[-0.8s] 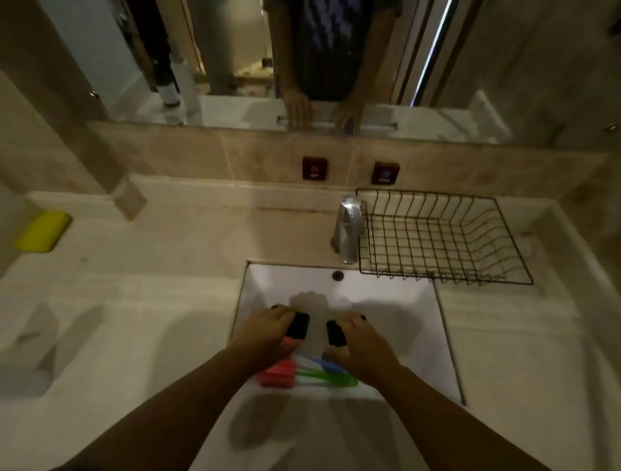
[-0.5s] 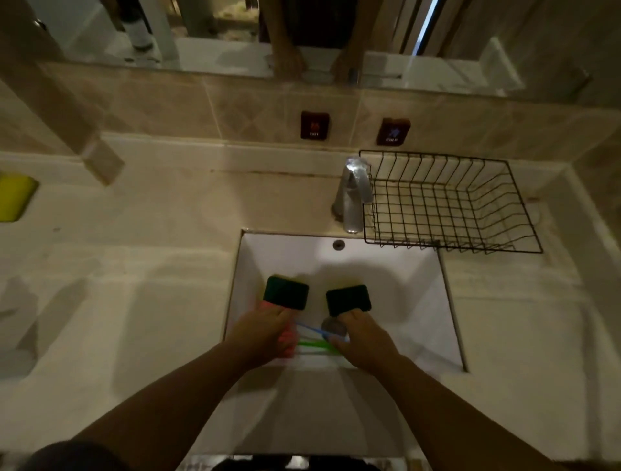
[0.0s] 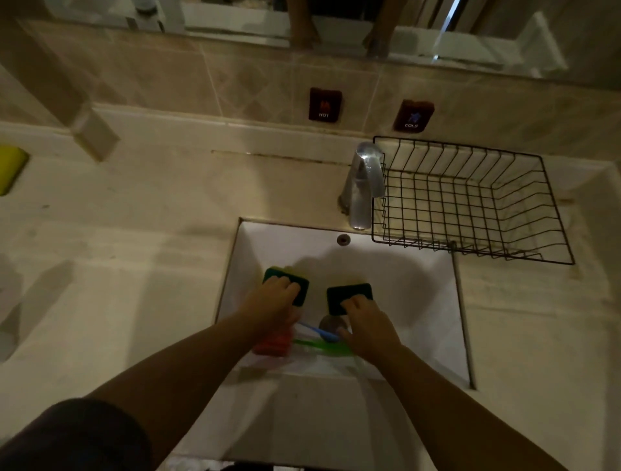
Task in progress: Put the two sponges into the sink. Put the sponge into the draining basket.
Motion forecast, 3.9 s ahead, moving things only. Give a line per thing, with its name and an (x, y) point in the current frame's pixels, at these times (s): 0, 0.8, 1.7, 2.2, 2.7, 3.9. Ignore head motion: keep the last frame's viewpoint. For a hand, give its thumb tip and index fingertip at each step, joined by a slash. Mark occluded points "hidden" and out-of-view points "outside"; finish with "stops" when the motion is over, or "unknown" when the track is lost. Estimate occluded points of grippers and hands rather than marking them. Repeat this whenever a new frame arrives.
green and yellow sponge: (286, 285) (288, 289) (327, 260) (435, 226) (433, 192) (407, 181)
green and yellow sponge: (349, 297) (346, 298) (398, 271) (500, 231) (484, 198) (457, 185)
left hand: (298, 310)/(295, 290) (299, 305)/(302, 277) (336, 281)/(338, 241) (448, 247)/(445, 201) (443, 209)/(441, 173) (410, 193)/(416, 167)
right hand: (337, 326)/(345, 301) (343, 315)/(344, 284) (389, 288)/(395, 247) (484, 250)/(496, 204) (474, 214)/(482, 177) (453, 199)/(457, 175)

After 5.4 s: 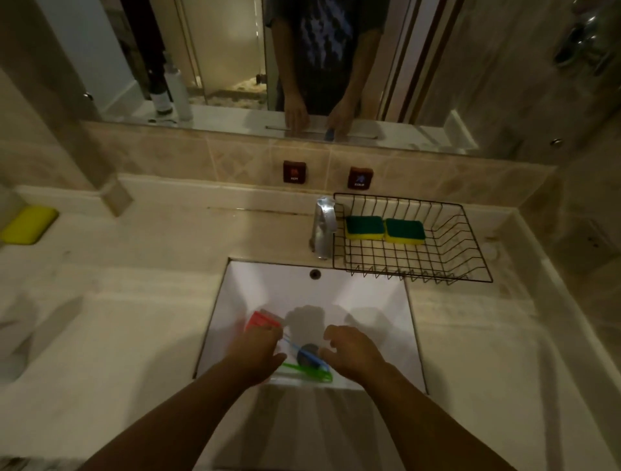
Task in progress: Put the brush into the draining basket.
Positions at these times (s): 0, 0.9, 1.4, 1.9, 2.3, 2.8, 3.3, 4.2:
blue-handled brush with red sponge head: (288, 341) (288, 341) (284, 338) (304, 320) (343, 296) (393, 248) (384, 245) (383, 250)
green-handled brush with red sponge head: (288, 367) (288, 367) (281, 377) (295, 350) (328, 327) (386, 269) stops
left hand: (287, 349)/(284, 333) (291, 367)/(283, 363) (284, 372)/(277, 373) (294, 349)/(288, 350) (329, 325)/(324, 323) (402, 266)/(397, 262) (401, 253)/(398, 255) (396, 257)/(395, 261)
right hand: (316, 347)/(322, 340) (301, 354)/(304, 352) (312, 348)/(315, 347) (330, 331)/(331, 327) (370, 311)/(373, 311) (417, 257)/(421, 258) (412, 251)/(407, 249) (408, 253)/(401, 249)

